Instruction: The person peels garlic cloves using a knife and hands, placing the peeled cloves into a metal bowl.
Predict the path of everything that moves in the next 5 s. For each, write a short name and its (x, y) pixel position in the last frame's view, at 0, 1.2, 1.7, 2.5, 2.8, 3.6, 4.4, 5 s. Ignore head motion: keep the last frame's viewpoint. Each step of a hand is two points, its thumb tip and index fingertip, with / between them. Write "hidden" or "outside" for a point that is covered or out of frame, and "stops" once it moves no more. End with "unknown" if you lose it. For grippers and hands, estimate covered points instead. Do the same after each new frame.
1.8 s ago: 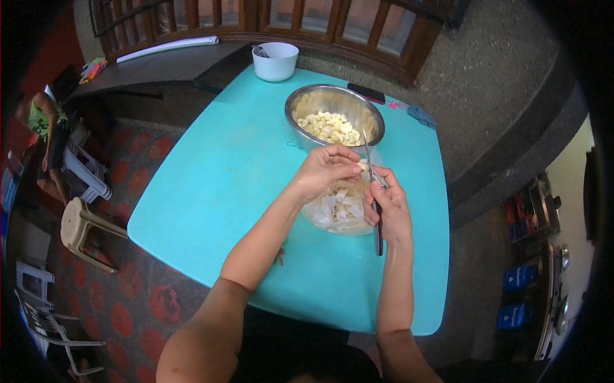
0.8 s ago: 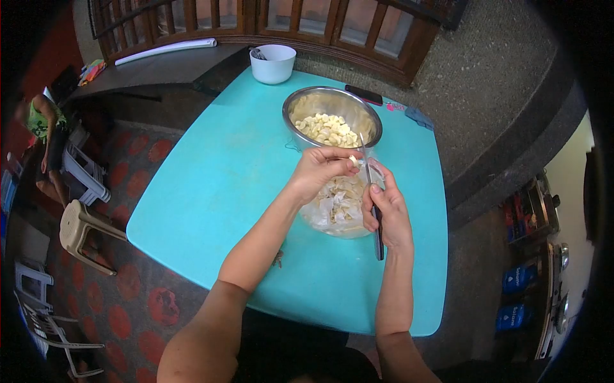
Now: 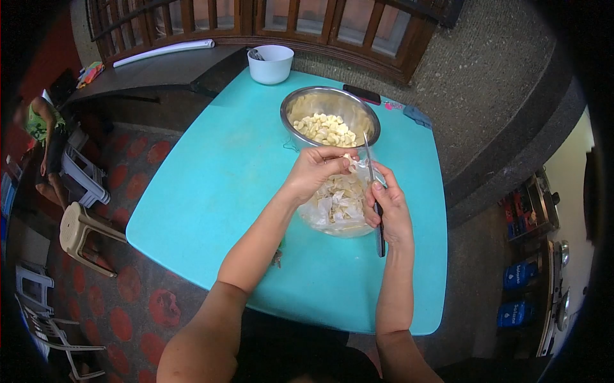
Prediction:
dark-handled kitchen knife: (374, 190) (369, 193) (367, 192) (365, 193) (367, 193) (365, 201) (376, 205) (375, 205)
clear plastic bag of garlic and skins: (338, 203) (338, 203) (338, 203) (338, 203) (338, 203) (338, 203) (354, 203) (350, 195)
left hand: (350, 162)/(355, 154) (351, 165)/(352, 156) (351, 169)/(350, 156) (348, 164)/(348, 154) (347, 164)/(349, 153) (319, 140)/(318, 134) (337, 202)/(343, 200) (341, 208)/(342, 206)
right hand: (374, 182)/(368, 165) (368, 186)/(362, 166) (367, 185)/(361, 167) (365, 185)/(360, 167) (374, 185)/(361, 165) (364, 202)/(361, 181) (374, 202)/(374, 192) (373, 203)/(371, 194)

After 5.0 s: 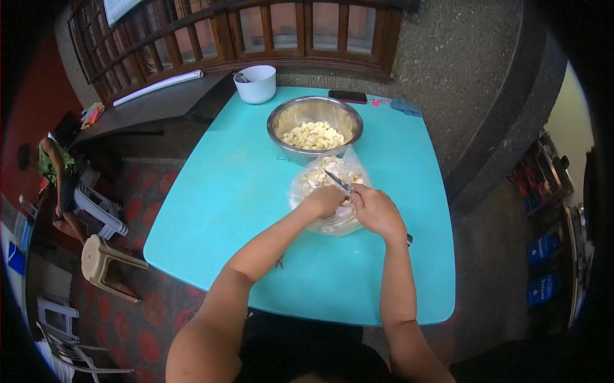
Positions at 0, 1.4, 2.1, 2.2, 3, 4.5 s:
dark-handled kitchen knife: (359, 197) (353, 187) (346, 185) (344, 185) stops
clear plastic bag of garlic and skins: (332, 191) (314, 197) stops
garlic clove: hidden (329, 178) (329, 167) (329, 167) (325, 166) (324, 156)
left hand: (334, 207)/(337, 205) (333, 179)/(339, 180) (326, 168)/(329, 164) (324, 166)/(327, 163) (322, 165)/(324, 162) (321, 157)/(324, 150)
right hand: (355, 195)/(354, 187) (352, 187)/(348, 176) (342, 184)/(337, 169) (340, 183)/(335, 168) (338, 183)/(332, 167) (339, 173)/(334, 164)

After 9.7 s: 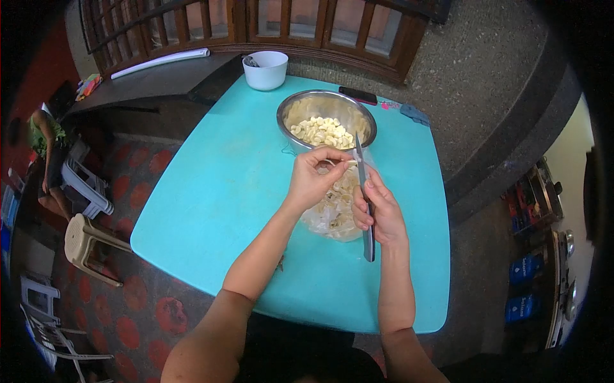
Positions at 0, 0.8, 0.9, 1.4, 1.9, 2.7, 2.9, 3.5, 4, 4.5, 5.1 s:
dark-handled kitchen knife: (365, 192) (370, 194) (368, 192) (370, 206) (375, 207) (374, 206) (378, 202) (373, 201) (377, 203) (376, 204) (369, 198)
garlic clove: (351, 163) (324, 140) (324, 139) hidden hidden hidden hidden hidden hidden hidden hidden
left hand: (346, 165)/(348, 158) (319, 144)/(322, 140) (318, 142)/(320, 139) (321, 111)/(320, 107) (331, 205)/(335, 202) (335, 207)/(340, 199) (345, 194)/(347, 183) (343, 187)/(343, 184) (319, 193)/(327, 175) (336, 191)/(345, 171) (346, 198)/(353, 148)
right hand: (369, 181)/(358, 163) (369, 182)/(361, 165) (365, 187)/(361, 169) (367, 203)/(360, 184) (370, 204)/(374, 192) (370, 204)/(369, 193) (373, 197)/(369, 179) (368, 198)/(369, 188) (370, 199)/(382, 185) (362, 205)/(370, 185) (359, 195)/(362, 190)

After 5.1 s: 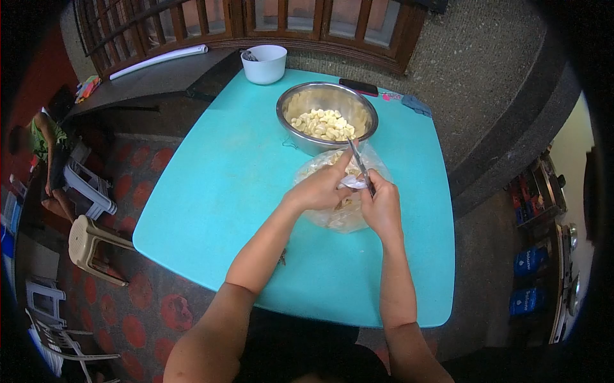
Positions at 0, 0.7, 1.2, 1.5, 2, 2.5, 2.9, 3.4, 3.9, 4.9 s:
dark-handled kitchen knife: (371, 190) (377, 194) (363, 202) (365, 197) (384, 196) (378, 200) (393, 202) (386, 185) (360, 180) (366, 180)
garlic clove: hidden hidden hidden hidden hidden hidden hidden (351, 172) (346, 166) (352, 159)
left hand: (347, 190)/(354, 139) (311, 177)/(294, 172) (312, 174)/(306, 168) (304, 164)/(301, 161) (321, 169)/(317, 163) (370, 192)/(369, 182) (332, 172)/(331, 173) (355, 179)/(365, 159) (353, 170)/(348, 165) (352, 165)/(349, 162)
right hand: (361, 187)/(364, 182) (366, 197)/(372, 187) (359, 202)/(357, 188) (364, 201)/(361, 184) (380, 199)/(379, 178) (371, 205)/(372, 180) (386, 211)/(388, 189) (378, 189)/(378, 175) (360, 186)/(357, 166) (365, 173)/(359, 161)

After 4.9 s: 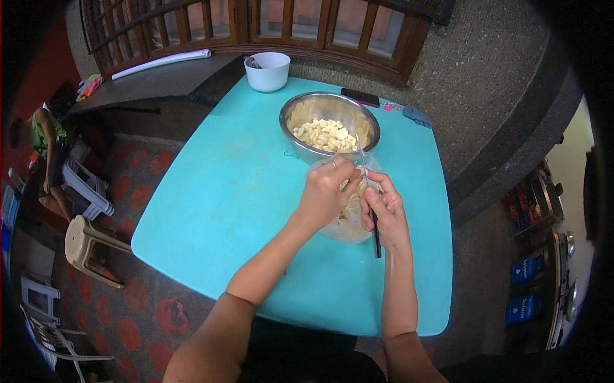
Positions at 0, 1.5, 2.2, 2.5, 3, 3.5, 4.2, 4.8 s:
garlic clove: (357, 172) (348, 160) (356, 166) (356, 167) (347, 161) (354, 163) stops
left hand: (356, 178)/(354, 175) (346, 157)/(351, 148) (357, 173)/(359, 160) (355, 169)/(359, 160) (350, 166)/(353, 155) stops

